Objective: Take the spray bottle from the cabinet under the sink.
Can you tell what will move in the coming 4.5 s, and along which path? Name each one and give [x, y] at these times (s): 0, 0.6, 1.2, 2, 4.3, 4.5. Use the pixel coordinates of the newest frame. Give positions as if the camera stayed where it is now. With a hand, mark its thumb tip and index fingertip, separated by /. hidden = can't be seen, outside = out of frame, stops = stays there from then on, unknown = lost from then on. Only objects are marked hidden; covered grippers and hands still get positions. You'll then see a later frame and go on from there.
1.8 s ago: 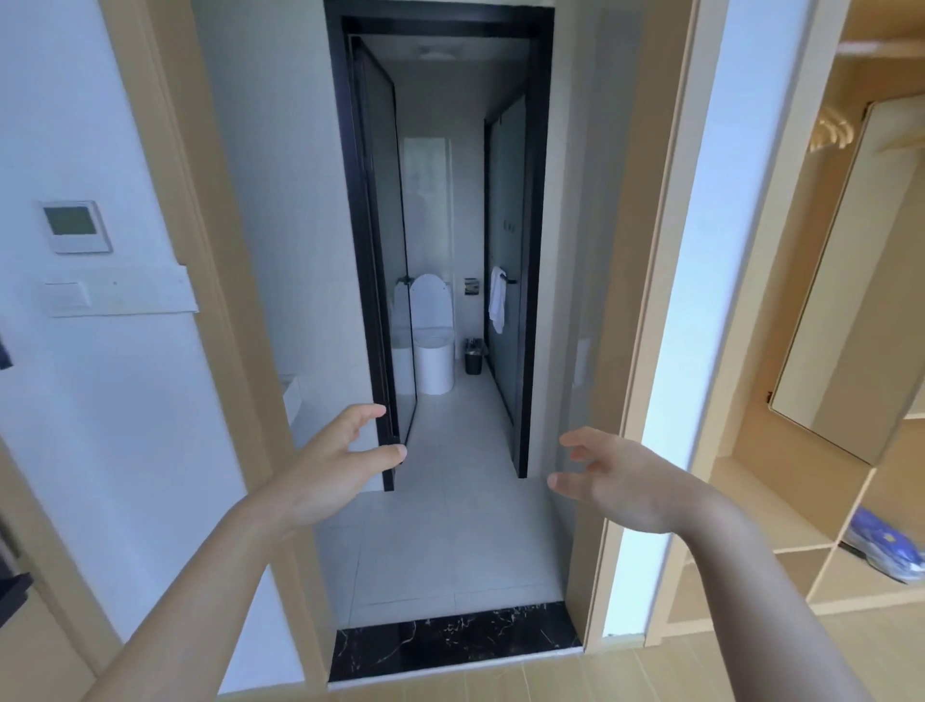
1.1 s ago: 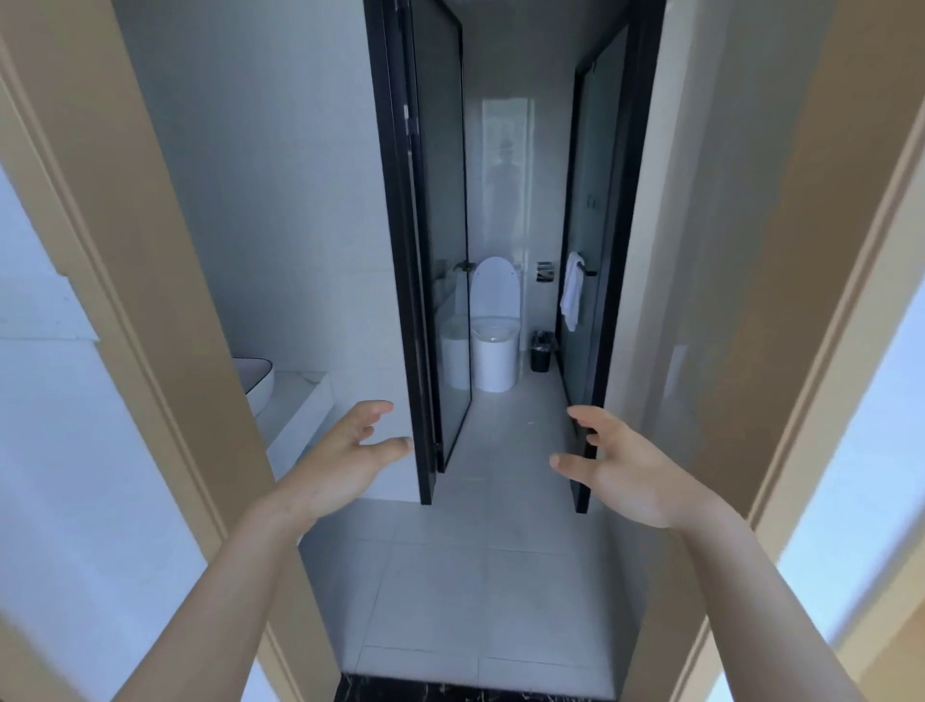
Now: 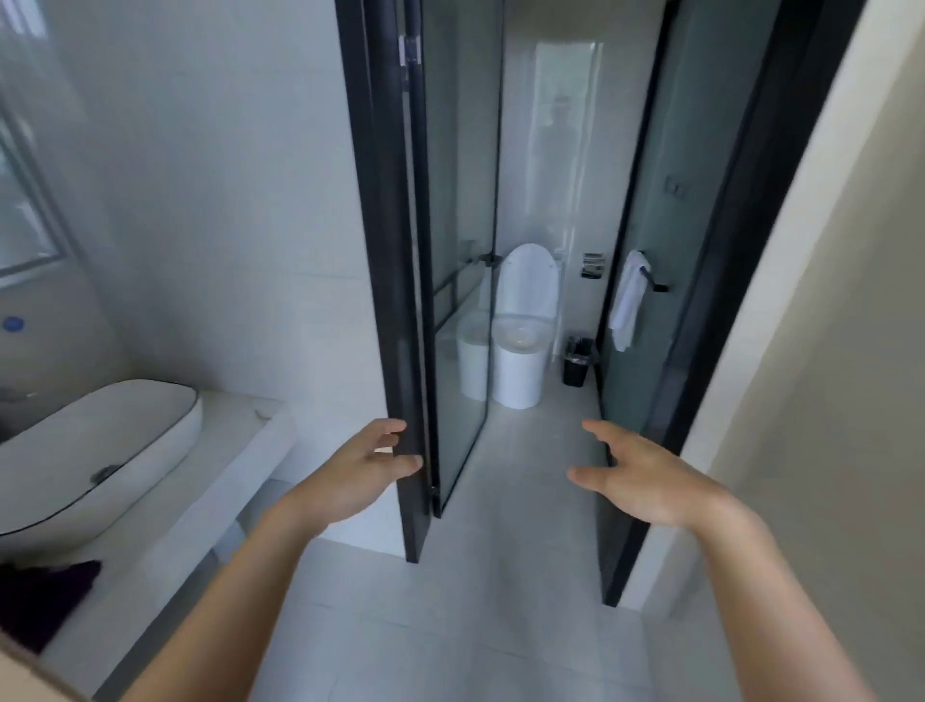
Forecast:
white spray bottle with green trigger: [228, 540] [228, 540] hidden hidden hidden [256, 541]
left hand: [418, 451]/[410, 419] [254, 451]/[234, 435] [146, 423]/[134, 415] [228, 471]/[220, 472] unknown
right hand: [567, 463]/[582, 414] [363, 453]/[367, 425] [260, 396]/[264, 384] [283, 413]/[286, 415] unknown

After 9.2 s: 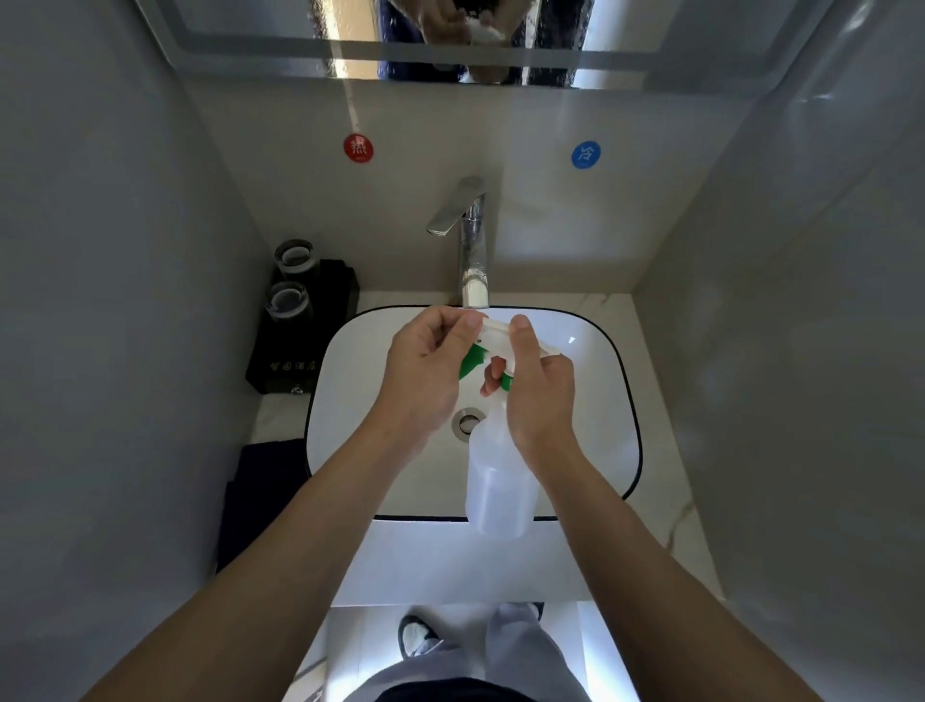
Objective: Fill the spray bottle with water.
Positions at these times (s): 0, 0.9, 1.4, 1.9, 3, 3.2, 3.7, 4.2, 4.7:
white spray bottle with green trigger: [500, 439] [500, 430] [499, 436] [499, 444] [516, 454] stops
left hand: [467, 318]/[481, 328] [459, 327]/[480, 314] [472, 309]/[483, 323] [465, 318]/[479, 337] [478, 315]/[482, 351] [477, 313]/[491, 337] [480, 313]/[488, 342] [480, 315]/[487, 343] [485, 335]/[495, 339]
right hand: [518, 321]/[482, 368] [516, 314]/[484, 360] [520, 319]/[486, 369] [520, 324]/[486, 372] [524, 331]/[497, 386] [524, 331]/[493, 380] [526, 330]/[494, 376] [530, 330]/[496, 379] [536, 329]/[499, 375]

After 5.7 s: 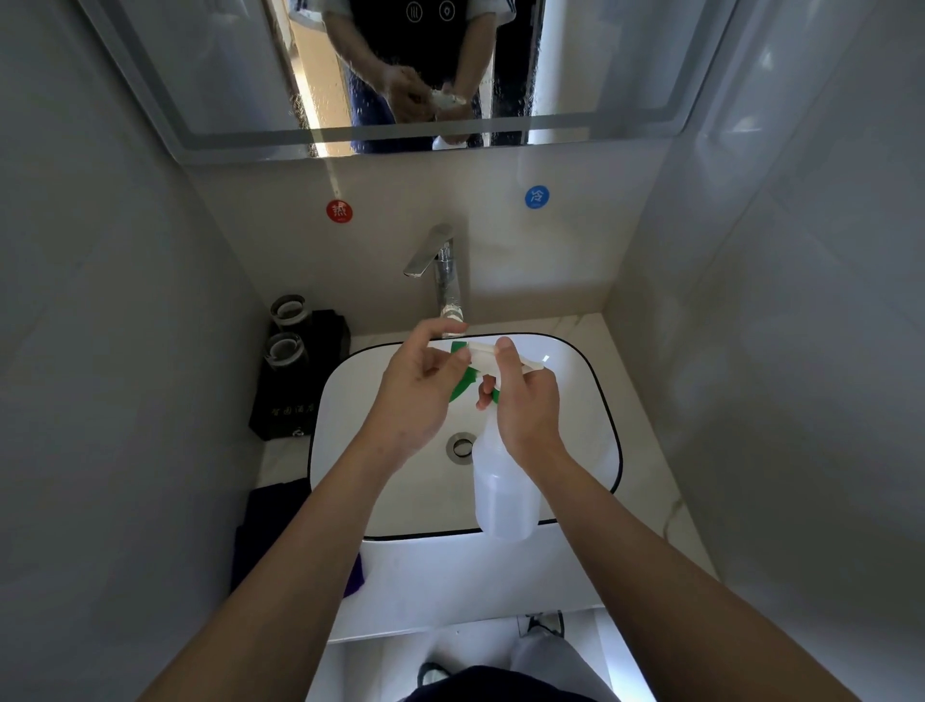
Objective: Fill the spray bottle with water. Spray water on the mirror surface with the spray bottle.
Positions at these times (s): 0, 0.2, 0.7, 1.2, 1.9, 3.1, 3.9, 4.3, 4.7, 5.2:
white spray bottle with green trigger: [502, 449] [501, 449] [503, 449] [502, 450] [513, 446] [541, 438] [566, 360] [594, 303] [607, 318] [638, 345]
left hand: [461, 352]/[467, 336] [459, 352]/[468, 352] [453, 336]/[472, 357] [471, 362]/[472, 361] [460, 450]/[458, 427] [547, 500]/[524, 439] [588, 414]/[561, 347] [611, 358]/[588, 316] [629, 374]/[610, 329] [672, 394]/[645, 354]
right hand: [503, 341]/[477, 387] [502, 341]/[476, 387] [503, 343]/[479, 391] [504, 342]/[480, 392] [511, 346]/[493, 392] [552, 379]/[557, 351] [648, 227]/[619, 242] [669, 158]/[655, 182] [700, 174]/[670, 208] [736, 194]/[718, 228]

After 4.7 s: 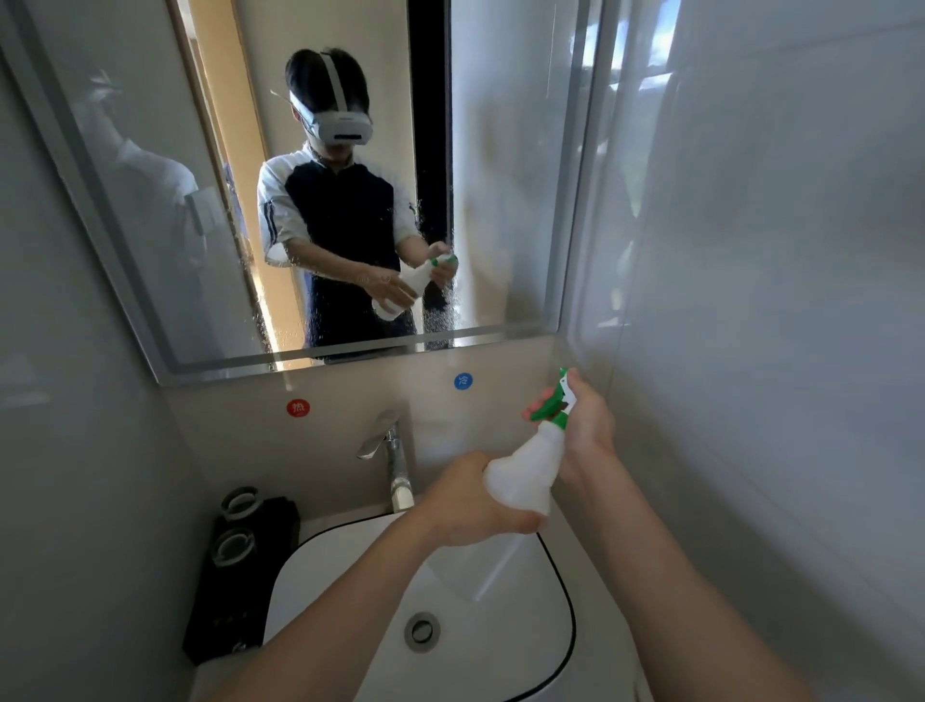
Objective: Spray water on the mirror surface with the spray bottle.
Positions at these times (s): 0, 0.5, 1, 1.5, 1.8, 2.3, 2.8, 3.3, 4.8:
white spray bottle with green trigger: [520, 481] [546, 499] [613, 508] [625, 482] [616, 481] [590, 491] [603, 442] [618, 397] [665, 205]
left hand: [542, 524]/[522, 489] [576, 536]/[553, 505] [656, 551]/[622, 510] [673, 522]/[626, 472] [651, 521]/[616, 473] [641, 546]/[585, 479] [639, 477]/[590, 431] [653, 424]/[605, 388] [695, 252]/[662, 236]
right hand: [561, 374]/[547, 397] [586, 385]/[579, 408] [635, 382]/[633, 406] [636, 370]/[646, 370] [620, 368]/[613, 369] [596, 378]/[586, 390] [597, 336]/[592, 338] [604, 274]/[605, 309] [659, 76]/[639, 94]

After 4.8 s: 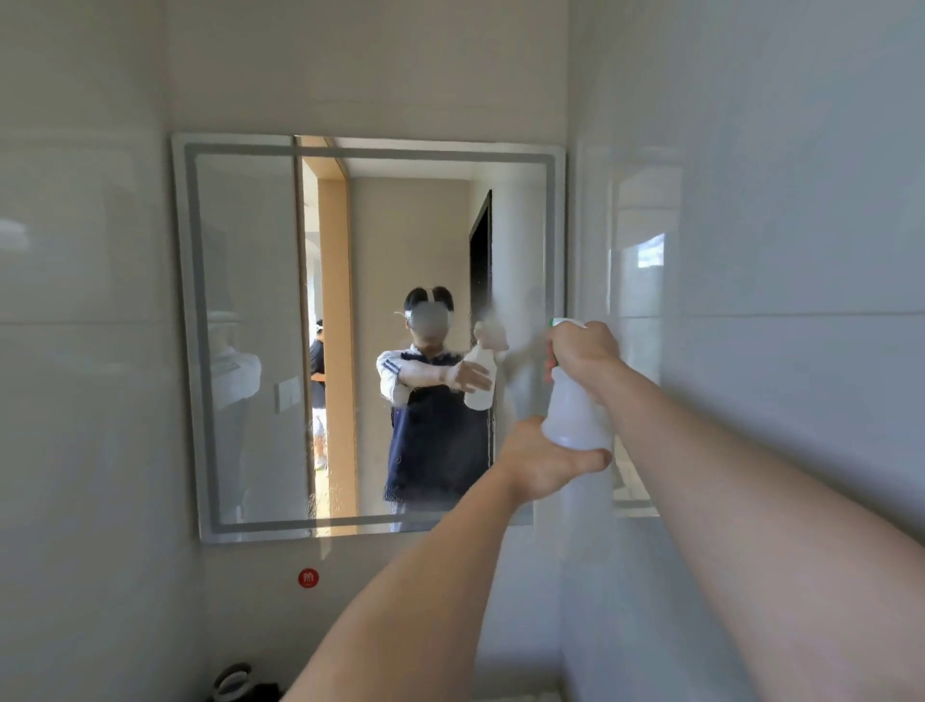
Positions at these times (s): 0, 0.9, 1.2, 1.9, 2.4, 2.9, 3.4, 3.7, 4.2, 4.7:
white spray bottle with green trigger: [577, 423] [565, 393] [570, 391] [566, 359] [589, 319] [579, 315] [561, 289] [551, 277] [533, 282] [495, 296]
left hand: [600, 463]/[582, 446] [605, 431]/[569, 396] [606, 421]/[575, 393] [596, 382]/[586, 357] [626, 331]/[605, 321] [614, 333]/[594, 314] [591, 308]/[573, 292] [593, 290]/[567, 275] [568, 297]/[544, 281] [523, 309]/[508, 297]
right hand: [557, 338]/[552, 345] [559, 299]/[550, 301] [572, 293]/[567, 290] [573, 257]/[553, 253] [594, 215]/[585, 215] [593, 214]/[585, 212] [580, 183]/[575, 169] [570, 178]/[567, 173] [537, 176]/[530, 175] [486, 193]/[483, 190]

